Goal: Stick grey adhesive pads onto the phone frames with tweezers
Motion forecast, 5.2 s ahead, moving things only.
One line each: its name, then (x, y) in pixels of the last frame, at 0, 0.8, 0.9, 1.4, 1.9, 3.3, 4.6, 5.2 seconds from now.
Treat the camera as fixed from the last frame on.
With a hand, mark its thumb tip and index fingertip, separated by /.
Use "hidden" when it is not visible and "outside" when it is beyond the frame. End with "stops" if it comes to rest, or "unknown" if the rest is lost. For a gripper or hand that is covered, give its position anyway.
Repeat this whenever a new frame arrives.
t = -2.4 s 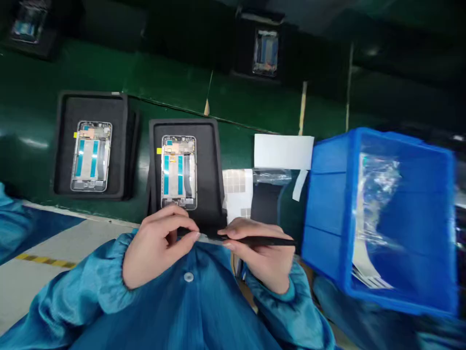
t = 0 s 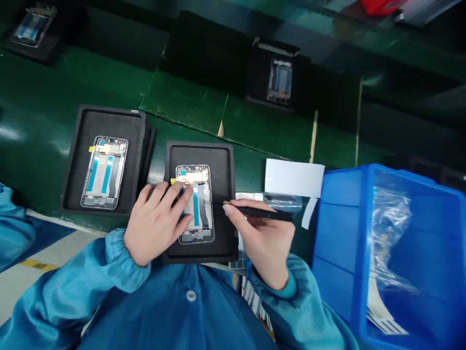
black tweezers: (258, 212) (329, 279) (337, 279) (347, 265) (353, 274) (272, 205) (220, 176) (261, 191)
left hand: (188, 213)/(191, 189) (280, 298)/(289, 290) (289, 266)/(302, 260) (277, 213)/(285, 209) (310, 241)/(297, 235) (212, 264)/(220, 256) (178, 197)/(182, 179) (179, 201)/(188, 184)
right hand: (226, 204)/(230, 201) (310, 263)/(310, 259) (317, 261)/(317, 258) (329, 250)/(331, 247) (328, 257)/(339, 257) (242, 200)/(244, 200) (196, 176)/(200, 177) (231, 186)/(236, 184)

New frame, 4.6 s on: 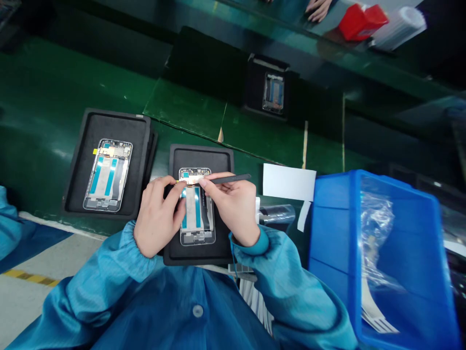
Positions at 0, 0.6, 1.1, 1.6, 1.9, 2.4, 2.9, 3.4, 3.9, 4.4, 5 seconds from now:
black tweezers: (224, 179) (264, 194) (263, 242) (301, 251) (320, 260) (345, 265) (354, 266) (342, 262) (358, 267) (261, 195) (216, 161)
black tray with phone frame: (199, 204) (199, 204) (197, 203) (100, 159) (105, 164) (105, 164) (105, 164) (105, 164) (105, 164) (105, 164) hidden
left hand: (182, 199)/(186, 182) (183, 203)/(192, 187) (164, 204)/(161, 187) (68, 157)/(60, 149) (220, 243)/(231, 227) (271, 231)/(280, 210) (289, 227)/(286, 220) (289, 228)/(281, 225) (284, 225)/(278, 217) (187, 206)/(187, 196) (185, 192)/(184, 175)
right hand: (201, 179)/(204, 180) (236, 189)/(240, 187) (239, 232)/(244, 228) (286, 243)/(289, 238) (300, 246)/(301, 243) (327, 251)/(326, 247) (336, 252)/(337, 248) (317, 247)/(323, 245) (330, 249)/(336, 249) (239, 194)/(237, 191) (196, 164)/(200, 166)

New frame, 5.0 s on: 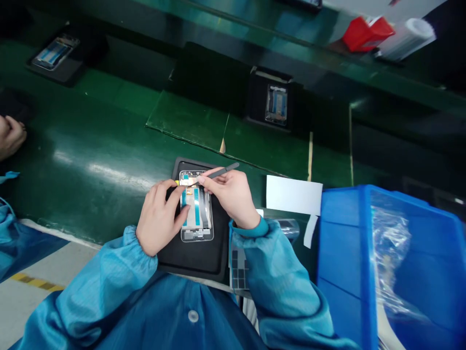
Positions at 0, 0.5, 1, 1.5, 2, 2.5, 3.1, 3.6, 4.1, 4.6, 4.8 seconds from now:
black tweezers: (216, 174) (216, 174) (217, 175) (259, 189) (284, 270) (270, 270) (269, 270) (273, 265) (321, 301) (267, 272) (254, 260)
small grey adhesive pad: hidden hidden hidden hidden hidden hidden hidden (238, 259) (254, 281) (210, 258) (204, 251)
left hand: (185, 204)/(184, 187) (185, 205)/(185, 187) (185, 204)/(184, 186) (187, 204)/(192, 185) (237, 305)/(246, 288) (228, 288)/(231, 265) (228, 288)/(230, 265) (225, 287)/(231, 264) (233, 304)/(236, 283) (204, 253)/(204, 255) (200, 246)/(200, 249)
right hand: (196, 177)/(201, 178) (196, 177)/(200, 178) (195, 177)/(200, 180) (231, 185)/(235, 184) (265, 264)/(267, 260) (253, 264)/(253, 262) (253, 265)/(251, 262) (256, 263)/(256, 259) (281, 287)/(294, 287) (232, 264)/(242, 259) (221, 254)/(230, 251)

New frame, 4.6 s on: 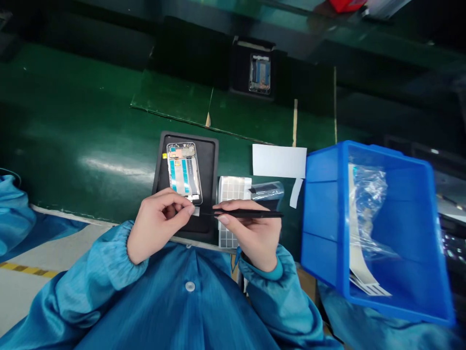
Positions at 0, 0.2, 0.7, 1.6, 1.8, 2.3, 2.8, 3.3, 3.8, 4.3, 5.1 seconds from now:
black tweezers: (244, 213) (233, 205) (212, 158) (205, 154) (206, 154) (206, 155) (219, 171) (238, 206) (268, 225) (267, 236) (254, 239)
black tray with phone frame: (186, 183) (186, 183) (186, 183) (186, 183) (186, 183) (186, 183) (186, 183) (185, 188) (99, 155) (112, 160) (112, 160)
small grey adhesive pad: (196, 211) (190, 206) (179, 166) (178, 159) (178, 160) (179, 161) hidden hidden hidden hidden hidden
left hand: (191, 208)/(192, 210) (187, 203)/(188, 206) (167, 178)/(168, 164) (171, 177)/(171, 160) (171, 177)/(171, 160) (174, 179)/(177, 161) (174, 179)/(183, 164) (160, 185)/(158, 173) (77, 155)/(75, 150) (229, 226)/(236, 212) (220, 228)/(233, 209)
right hand: (215, 212)/(223, 206) (205, 206)/(212, 202) (191, 161)/(196, 162) (187, 154)/(191, 157) (186, 155)/(191, 156) (187, 157)/(190, 157) (200, 169)/(204, 168) (219, 202)/(224, 199) (250, 221)/(255, 217) (249, 231)/(251, 227) (241, 235)/(240, 231)

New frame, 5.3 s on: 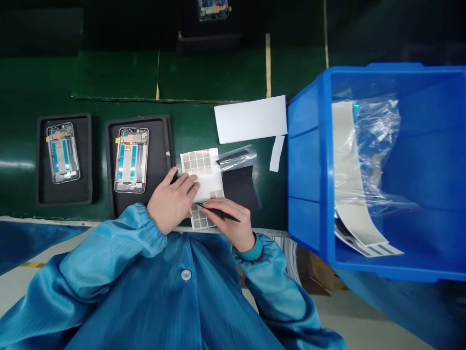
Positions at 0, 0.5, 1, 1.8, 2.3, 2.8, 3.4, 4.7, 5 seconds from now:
black tweezers: (218, 212) (243, 216) (193, 207) (161, 156) (154, 150) (152, 150) (154, 152) (164, 157) (201, 179)
small grey adhesive pad: (194, 207) (196, 209) (152, 205) (133, 165) (130, 158) (128, 157) (131, 158) hidden hidden
left hand: (189, 207)/(200, 185) (190, 235)/(198, 187) (152, 201)/(153, 204) (145, 199)/(143, 192) (126, 176)/(124, 166) (128, 173)/(125, 162) (127, 172)/(125, 161) (132, 178)/(138, 162) (129, 183)/(133, 165)
right hand: (204, 211)/(202, 207) (215, 213)/(221, 211) (170, 206)/(175, 200) (142, 159)/(150, 155) (135, 154)/(143, 154) (134, 154)/(140, 154) (136, 156)/(142, 155) (144, 158)/(151, 155) (181, 177)/(188, 173)

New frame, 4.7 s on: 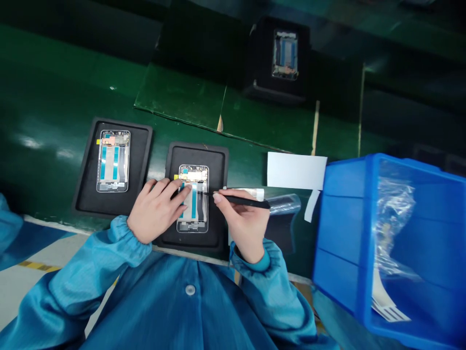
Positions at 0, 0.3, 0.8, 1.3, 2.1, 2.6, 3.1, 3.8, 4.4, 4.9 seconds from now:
black tweezers: (240, 200) (269, 229) (332, 274) (349, 269) (344, 262) (338, 246) (230, 183) (219, 177) (219, 177) (233, 183)
left hand: (183, 205)/(192, 188) (180, 209)/(187, 191) (198, 215)/(201, 201) (275, 215)/(280, 209) (288, 224)/(279, 221) (265, 218)/(276, 196) (175, 192)/(179, 176) (177, 190)/(182, 175) (178, 190)/(183, 175) (182, 194)/(192, 182)
right hand: (215, 194)/(219, 192) (243, 220)/(249, 216) (306, 255)/(307, 252) (326, 252)/(325, 247) (318, 246)/(325, 244) (309, 231)/(310, 228) (205, 180)/(208, 180) (197, 175)/(201, 177) (197, 175)/(200, 178) (212, 179)/(216, 176)

